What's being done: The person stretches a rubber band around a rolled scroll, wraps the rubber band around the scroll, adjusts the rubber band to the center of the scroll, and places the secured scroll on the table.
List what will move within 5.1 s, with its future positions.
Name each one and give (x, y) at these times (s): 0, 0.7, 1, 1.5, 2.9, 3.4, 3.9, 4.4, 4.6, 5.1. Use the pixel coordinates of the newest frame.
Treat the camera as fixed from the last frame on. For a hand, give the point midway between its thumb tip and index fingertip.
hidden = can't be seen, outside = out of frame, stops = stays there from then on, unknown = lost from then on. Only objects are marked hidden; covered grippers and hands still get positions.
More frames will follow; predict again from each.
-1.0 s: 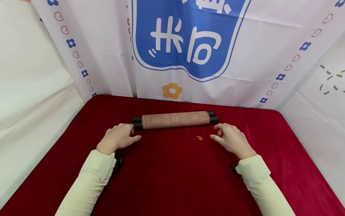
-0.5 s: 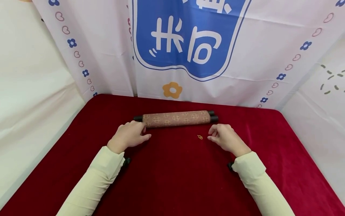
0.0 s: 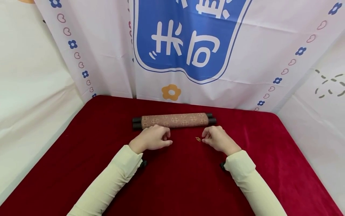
thin tan rubber band: (198, 139) (197, 139) (197, 139) (197, 140) (185, 138) (186, 138) (186, 134) stops
left hand: (166, 141) (186, 139) (189, 139) (191, 141) (177, 136) (180, 137) (177, 134) stops
right hand: (198, 139) (195, 140) (195, 140) (193, 140) (188, 137) (184, 141) (187, 137) (187, 135) stops

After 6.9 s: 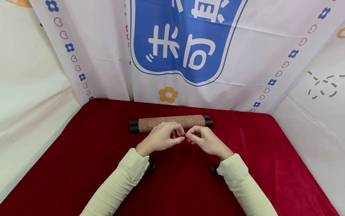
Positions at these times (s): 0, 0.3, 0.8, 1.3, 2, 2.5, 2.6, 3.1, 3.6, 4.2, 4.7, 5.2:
thin tan rubber band: (185, 137) (185, 137) (185, 135) (184, 129) (184, 129) (185, 133) (185, 133) (186, 133) (188, 142) (189, 136) (202, 135) (205, 136)
left hand: (179, 137) (180, 138) (179, 136) (168, 128) (165, 128) (171, 136) (171, 136) (170, 136) (172, 143) (174, 144) (173, 138) (173, 127)
right hand: (182, 137) (181, 138) (182, 138) (190, 132) (192, 131) (188, 134) (188, 134) (192, 132) (194, 142) (193, 135) (201, 130) (204, 130)

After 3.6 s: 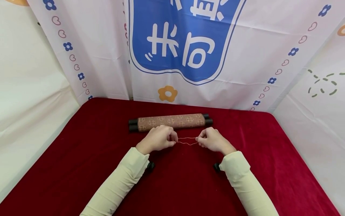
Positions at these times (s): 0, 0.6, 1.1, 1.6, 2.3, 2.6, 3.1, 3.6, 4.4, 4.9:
brown patterned rolled scroll: (171, 122) (171, 122) (171, 122) (171, 122) (171, 122) (170, 122) (170, 122) (169, 122) (165, 123) (160, 127)
thin tan rubber band: (187, 141) (188, 135) (202, 134) (205, 135) (206, 134) (207, 134) (206, 134) (207, 132) (210, 131) (211, 132)
left hand: (171, 142) (173, 143) (172, 137) (173, 126) (173, 122) (174, 123) (174, 123) (174, 126) (170, 125) (165, 129)
right hand: (193, 141) (193, 134) (201, 129) (203, 129) (206, 128) (206, 128) (205, 128) (207, 127) (210, 124) (209, 125)

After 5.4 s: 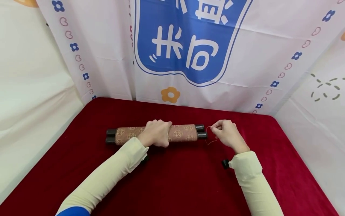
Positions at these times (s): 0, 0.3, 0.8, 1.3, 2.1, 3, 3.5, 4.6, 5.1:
brown patterned rolled scroll: (157, 134) (155, 137) (155, 138) (156, 138) (153, 137) (153, 138) (153, 137) (160, 142) (159, 140)
thin tan rubber band: (211, 136) (209, 134) (205, 133) (199, 132) (199, 130) (201, 129) (202, 130) (202, 138) (195, 137)
left hand: (163, 135) (162, 136) (163, 138) (163, 139) (160, 137) (160, 138) (160, 138) (168, 143) (165, 142)
right hand: (207, 129) (205, 128) (199, 128) (196, 131) (201, 133) (202, 135) (202, 138) (195, 131) (192, 137)

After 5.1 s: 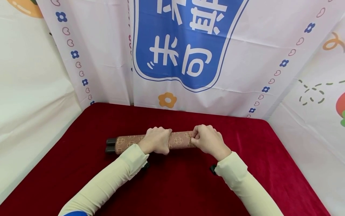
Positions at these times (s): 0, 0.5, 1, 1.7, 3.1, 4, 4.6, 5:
thin tan rubber band: (190, 139) (190, 136) (191, 138) (189, 142) (188, 138) (191, 146) (194, 151) (193, 149)
left hand: (162, 144) (160, 142) (164, 138) (167, 140) (184, 148) (186, 148) (185, 141) (185, 142)
right hand: (188, 139) (186, 144) (186, 148) (186, 150) (185, 135) (183, 143) (194, 170) (195, 165)

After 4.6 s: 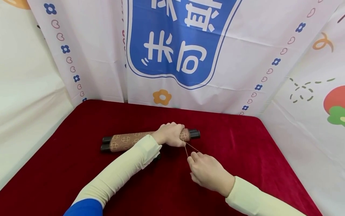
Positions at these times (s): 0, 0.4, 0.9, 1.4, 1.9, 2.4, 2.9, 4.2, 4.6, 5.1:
thin tan rubber band: (189, 148) (188, 146) (189, 144) (186, 143) (190, 139) (191, 136) (183, 140) hidden hidden (180, 136)
left hand: (180, 138) (180, 140) (181, 138) (182, 137) (180, 133) (177, 133) (178, 131) (182, 135) (186, 138) (171, 138)
right hand: (188, 167) (190, 162) (187, 160) (176, 161) (188, 157) (199, 150) (181, 152) (189, 127) (187, 129) (190, 130)

